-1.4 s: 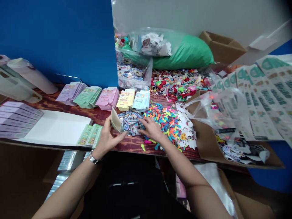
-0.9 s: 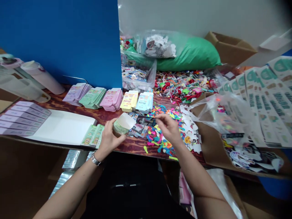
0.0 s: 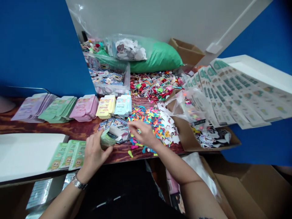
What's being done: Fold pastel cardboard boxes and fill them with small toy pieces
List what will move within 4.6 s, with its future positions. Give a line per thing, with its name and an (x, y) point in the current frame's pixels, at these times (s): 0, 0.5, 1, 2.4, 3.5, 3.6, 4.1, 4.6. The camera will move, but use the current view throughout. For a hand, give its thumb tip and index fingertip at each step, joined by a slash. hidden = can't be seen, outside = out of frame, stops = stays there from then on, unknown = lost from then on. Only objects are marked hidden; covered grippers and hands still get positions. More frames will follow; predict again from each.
green cardboard box: (107, 139) (110, 140) (115, 141) (119, 142) (120, 144) stops
dark printed card: (114, 134) (113, 138) (118, 139) (121, 141) (122, 142) stops
left hand: (112, 142)/(105, 129) (114, 146)/(106, 130) (118, 146)/(111, 130) (121, 149)/(114, 132) (122, 149)/(116, 133) stops
right hand: (131, 128)/(127, 125) (164, 121)/(163, 118) (150, 121)/(148, 117) (164, 115)/(163, 112) (147, 122)/(147, 116) (146, 122)/(146, 118) (145, 114)/(144, 107) (144, 116)/(144, 113)

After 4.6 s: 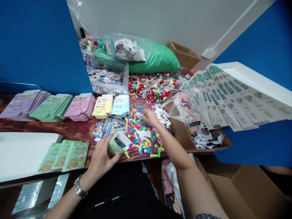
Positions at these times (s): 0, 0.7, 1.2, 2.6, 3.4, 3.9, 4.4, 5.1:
green cardboard box: (118, 144) (117, 145) (116, 144) (122, 134) (107, 132) (124, 140) (123, 143) (119, 133)
left hand: (119, 151)/(114, 134) (118, 151)/(113, 135) (117, 151)/(113, 134) (123, 140)/(118, 126) (115, 139)/(104, 124) (121, 150)/(122, 133) (120, 151)/(121, 135) (118, 139)/(116, 122)
right hand: (141, 116)/(141, 113) (143, 112)/(144, 111) (146, 118)/(145, 115) (129, 131)/(128, 132) (136, 140)/(135, 139) (127, 124)/(123, 121) (125, 126)/(121, 122) (137, 85)/(141, 81)

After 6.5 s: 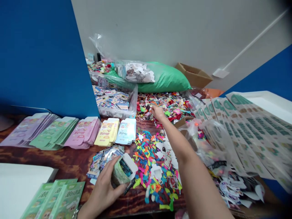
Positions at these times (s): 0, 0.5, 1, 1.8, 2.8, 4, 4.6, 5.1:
green cardboard box: (123, 171) (121, 171) (110, 196) outside outside outside outside outside
small red toy: hidden (132, 139) (117, 174) (115, 179) (115, 185) hidden hidden hidden
left hand: (124, 178)/(121, 157) (129, 172)/(119, 154) (121, 182)/(110, 162) (119, 192)/(106, 172) (119, 196)/(104, 172) (102, 206)/(85, 184) (103, 205)/(84, 186) (81, 198)/(77, 177)
right hand: (151, 110)/(151, 110) (134, 132)/(132, 128) (119, 174)/(120, 175) (116, 203)/(118, 188) (120, 189)/(117, 186) (99, 206)/(89, 187) (101, 206)/(91, 189) (102, 198)/(94, 182)

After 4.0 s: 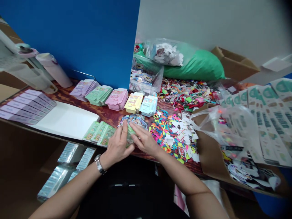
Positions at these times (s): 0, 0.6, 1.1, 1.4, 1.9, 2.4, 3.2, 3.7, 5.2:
green cardboard box: (130, 134) (129, 135) (106, 134) (109, 136) stops
green cardboard box: (97, 94) (97, 94) (97, 94) (97, 94) (104, 91) (104, 88) (135, 123) (135, 126) (135, 131)
left hand: (131, 141)/(125, 121) (132, 141)/(125, 122) (116, 136)/(115, 122) (110, 106)/(100, 95) (109, 96)/(99, 89) (109, 96)/(94, 80) (134, 129)/(135, 116) (137, 132)/(133, 113) (136, 139)/(138, 119)
right hand: (132, 136)/(129, 122) (133, 136)/(129, 125) (132, 136)/(129, 124) (134, 137)/(131, 126) (134, 140)/(129, 131) (133, 135)/(129, 126) (145, 119)/(139, 115) (141, 129)/(137, 118) (144, 137)/(138, 132)

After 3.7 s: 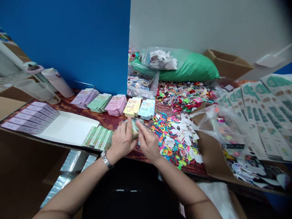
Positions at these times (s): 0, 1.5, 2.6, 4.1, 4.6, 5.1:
green cardboard box: (134, 129) (134, 135) (131, 134) (138, 132) (143, 133) (141, 134)
left hand: (136, 135)/(130, 117) (135, 142)/(136, 123) unknown
right hand: (139, 132)/(135, 121) (142, 140)/(136, 135) (143, 127)/(141, 124) (150, 134)/(144, 130) (171, 139)/(171, 137) (172, 132)/(172, 133)

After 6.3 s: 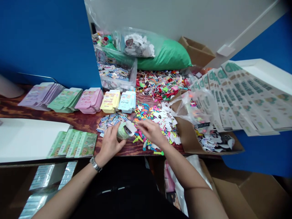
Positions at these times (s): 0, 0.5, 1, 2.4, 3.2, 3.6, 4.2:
green cardboard box: (125, 130) (127, 129) (127, 128) (124, 125) (120, 135) (120, 135) (114, 137)
left hand: (124, 138)/(121, 122) (125, 136)/(121, 121) (129, 134)/(124, 120) (128, 130)/(121, 116) (125, 140)/(117, 125) (124, 139)/(112, 120) (117, 144)/(111, 124)
right hand: (138, 128)/(135, 125) (143, 122)/(142, 123) (133, 123)/(129, 121) (129, 117)/(125, 113) (128, 133)/(122, 130) (127, 132)/(122, 129) (121, 138)/(116, 130)

